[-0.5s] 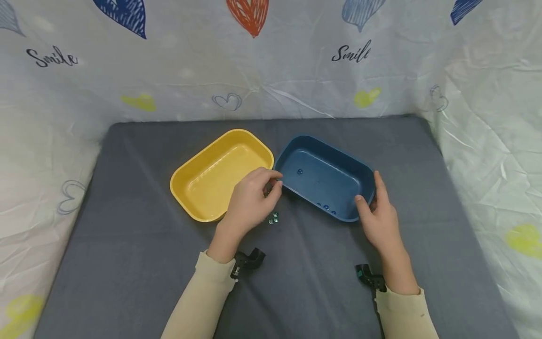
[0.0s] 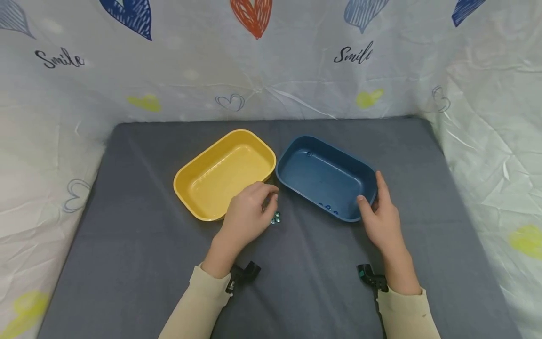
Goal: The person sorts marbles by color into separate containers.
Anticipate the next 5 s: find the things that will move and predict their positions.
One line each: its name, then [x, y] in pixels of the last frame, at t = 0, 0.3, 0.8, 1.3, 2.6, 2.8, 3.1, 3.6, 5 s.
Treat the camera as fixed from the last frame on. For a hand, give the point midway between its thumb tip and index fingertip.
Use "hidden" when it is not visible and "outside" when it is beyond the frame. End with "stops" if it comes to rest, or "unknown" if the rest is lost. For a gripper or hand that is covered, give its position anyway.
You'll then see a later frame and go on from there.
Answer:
blue glass marble: hidden hidden hidden hidden hidden [275, 195] [276, 195] [284, 192] [330, 190]
left hand: [274, 196] [275, 200] [268, 197] [263, 196] [271, 194] [272, 194] [273, 193] [283, 189] [329, 189]

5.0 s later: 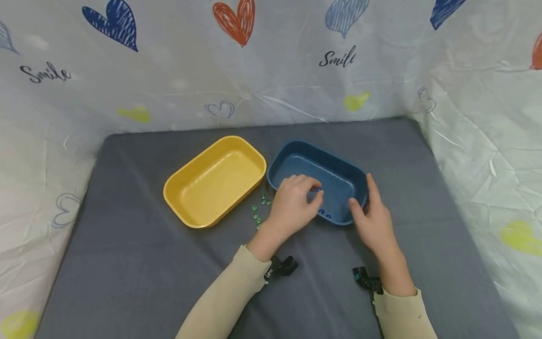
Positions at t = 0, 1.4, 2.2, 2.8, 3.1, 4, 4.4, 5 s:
left hand: [320, 191] [334, 201] [329, 196] [323, 197] [318, 196] [265, 185] [216, 187] [171, 201]
right hand: [358, 186] [358, 186] [357, 184] [358, 184] [360, 184] [365, 182] [365, 185] [295, 205]

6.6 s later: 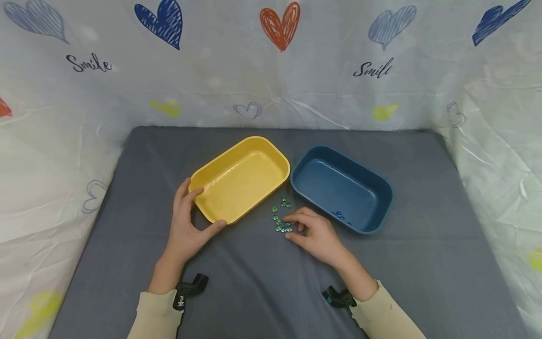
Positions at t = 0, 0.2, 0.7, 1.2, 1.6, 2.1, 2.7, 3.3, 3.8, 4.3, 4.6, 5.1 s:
green glass marble: [289, 224] [289, 224] [290, 224] [288, 223] [285, 219] [273, 207] [253, 194] [247, 194] [228, 175] stops
right hand: [282, 228] [284, 229] [287, 226] [287, 226] [283, 222] [272, 209] [253, 194] [246, 193] stops

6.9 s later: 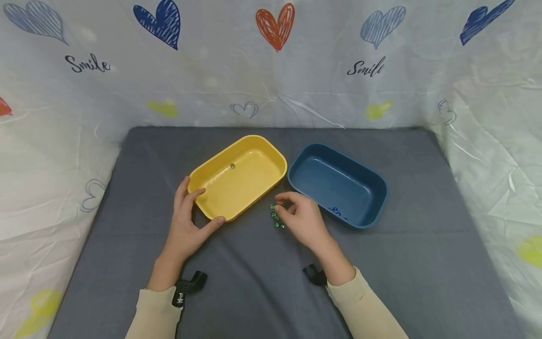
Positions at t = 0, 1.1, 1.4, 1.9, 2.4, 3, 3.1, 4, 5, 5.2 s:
green glass marble: hidden hidden hidden [276, 221] [277, 221] [276, 217] [276, 215] [256, 201] [247, 180] [248, 179]
right hand: [274, 204] [278, 219] [278, 219] [278, 221] [277, 221] [276, 220] [276, 219] [263, 203] [252, 192] [251, 192]

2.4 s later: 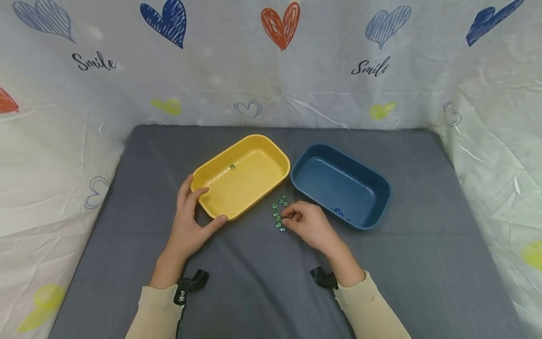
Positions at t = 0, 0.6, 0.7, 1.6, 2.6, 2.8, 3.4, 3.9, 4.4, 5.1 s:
green glass marble: [282, 218] [281, 216] [281, 215] [267, 200] [256, 186] [256, 186] [239, 162] stops
right hand: [280, 220] [279, 219] [279, 218] [267, 202] [255, 191] [255, 191] [254, 192] [254, 193] [256, 192] [258, 190]

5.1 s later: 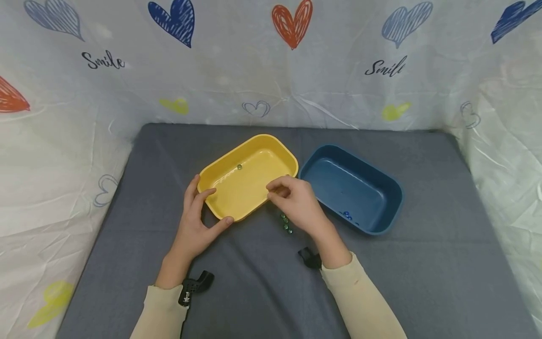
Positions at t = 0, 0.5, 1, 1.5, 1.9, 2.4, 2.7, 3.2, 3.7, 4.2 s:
right hand: [265, 193] [268, 193] [278, 206] [281, 212] stops

